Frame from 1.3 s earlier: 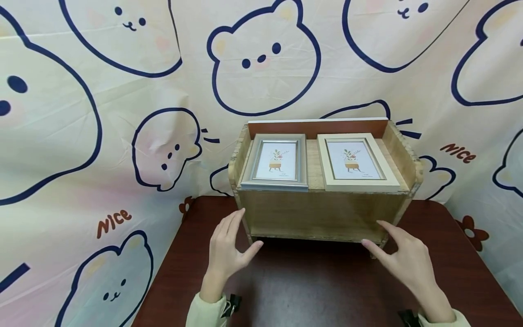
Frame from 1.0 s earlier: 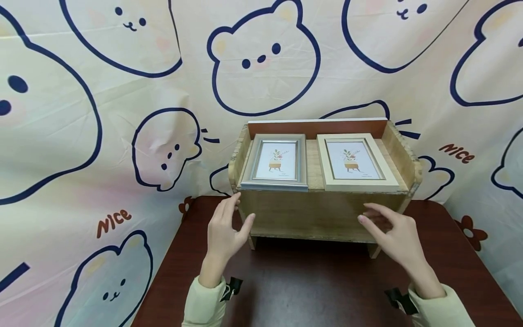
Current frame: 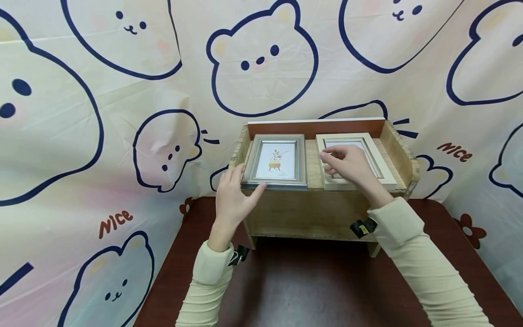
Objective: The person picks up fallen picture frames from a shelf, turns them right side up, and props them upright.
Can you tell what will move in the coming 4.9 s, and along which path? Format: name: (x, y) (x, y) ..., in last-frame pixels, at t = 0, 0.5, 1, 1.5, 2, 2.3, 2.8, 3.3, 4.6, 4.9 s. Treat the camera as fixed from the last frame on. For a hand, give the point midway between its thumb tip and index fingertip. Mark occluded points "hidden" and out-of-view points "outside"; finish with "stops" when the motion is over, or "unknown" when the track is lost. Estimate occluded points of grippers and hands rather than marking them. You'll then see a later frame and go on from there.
silver-gray picture frame: (275, 161) (275, 161) (275, 161) (276, 160) (275, 157) (277, 153) (278, 149) (279, 141) (279, 133) (279, 134)
left hand: (250, 174) (255, 171) (257, 170) (259, 171) (261, 173) (262, 172) (261, 172) (259, 169) (256, 156) (248, 152)
right hand: (314, 154) (300, 147) (304, 156) (306, 157) (303, 159) (300, 145) (301, 145) (302, 139) (305, 135) (306, 135)

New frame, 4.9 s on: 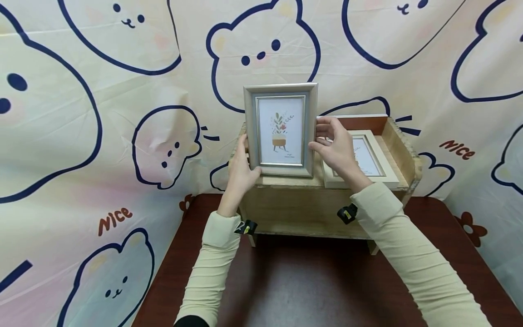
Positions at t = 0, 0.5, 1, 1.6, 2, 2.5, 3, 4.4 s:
left hand: (248, 150) (245, 152) (245, 155) (247, 158) (250, 163) (252, 165) (257, 169) (270, 164)
right hand: (307, 133) (308, 130) (308, 100) (305, 97) (304, 95) (289, 99) (278, 107) (267, 110)

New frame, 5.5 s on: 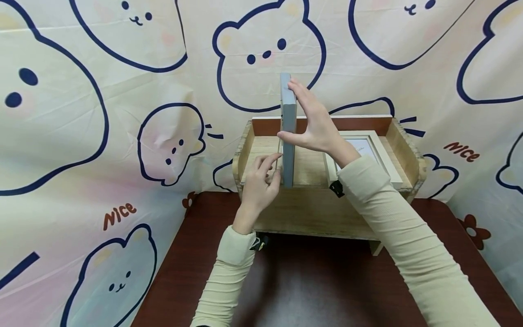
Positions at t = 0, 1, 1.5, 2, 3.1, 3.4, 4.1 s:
left hand: (274, 162) (257, 157) (260, 158) (272, 159) (272, 156) (269, 156) (258, 153)
right hand: (278, 109) (265, 115) (265, 117) (264, 116) (272, 85) (272, 85) (292, 81)

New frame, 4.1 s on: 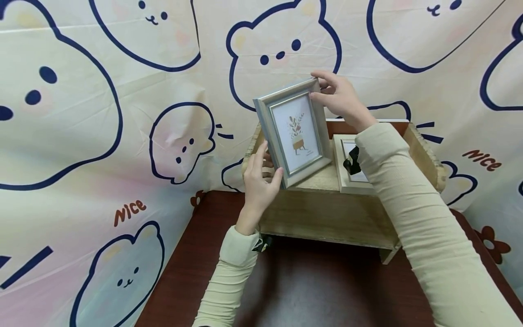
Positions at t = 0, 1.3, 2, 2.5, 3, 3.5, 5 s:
cream picture frame: (365, 163) (365, 163) (365, 163) (365, 163) (365, 163) (374, 163) (380, 146)
left hand: (269, 155) (255, 145) (277, 164) (309, 177) (343, 178) (350, 171) (355, 169)
right hand: (306, 82) (322, 94) (365, 124) (398, 147) (390, 141) (382, 145) (406, 127)

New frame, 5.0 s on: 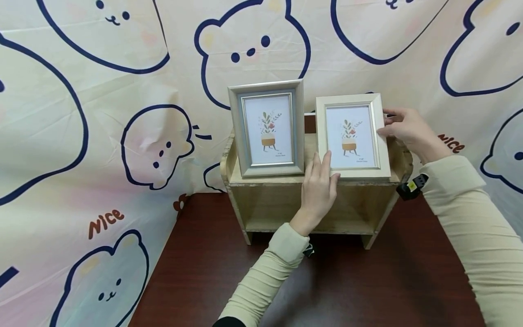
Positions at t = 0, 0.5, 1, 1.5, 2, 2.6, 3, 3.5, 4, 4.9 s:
cream picture frame: (351, 137) (355, 133) (359, 128) stops
left hand: (329, 162) (324, 160) (324, 156) (321, 155) (322, 159) (331, 165) (332, 165) (333, 157) (334, 157) (336, 154)
right hand: (375, 118) (382, 112) (389, 100) (388, 93) (382, 84) (364, 89) (362, 89) (346, 101) stops

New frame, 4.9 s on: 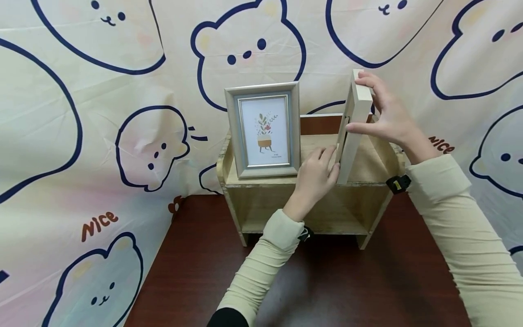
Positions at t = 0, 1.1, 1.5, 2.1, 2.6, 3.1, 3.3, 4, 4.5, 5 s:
cream picture frame: (353, 126) (348, 127) (344, 128) (342, 127) (345, 127) (348, 127) stops
left hand: (331, 155) (322, 154) (331, 154) (330, 152) (331, 152) (331, 155) (336, 157) (333, 157) (322, 151) (319, 149)
right hand: (345, 104) (333, 104) (327, 105) (321, 106) (326, 107) (329, 104) (334, 97) (349, 76) (357, 77) (369, 82)

